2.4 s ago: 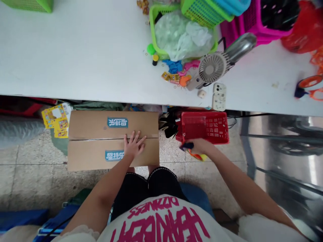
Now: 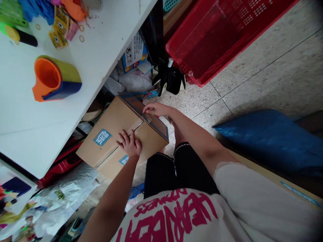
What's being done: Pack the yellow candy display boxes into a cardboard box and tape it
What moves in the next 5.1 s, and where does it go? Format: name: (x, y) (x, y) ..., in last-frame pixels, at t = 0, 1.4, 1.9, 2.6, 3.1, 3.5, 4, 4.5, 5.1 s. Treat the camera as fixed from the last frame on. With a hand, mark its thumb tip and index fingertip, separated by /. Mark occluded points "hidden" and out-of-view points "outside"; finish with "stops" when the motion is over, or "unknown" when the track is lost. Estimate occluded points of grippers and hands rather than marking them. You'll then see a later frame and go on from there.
right hand: (146, 112)/(143, 113) (149, 115)/(147, 107) (139, 131)/(139, 117) (151, 114)/(147, 117) (143, 114)/(144, 114) (148, 117)/(147, 114) unknown

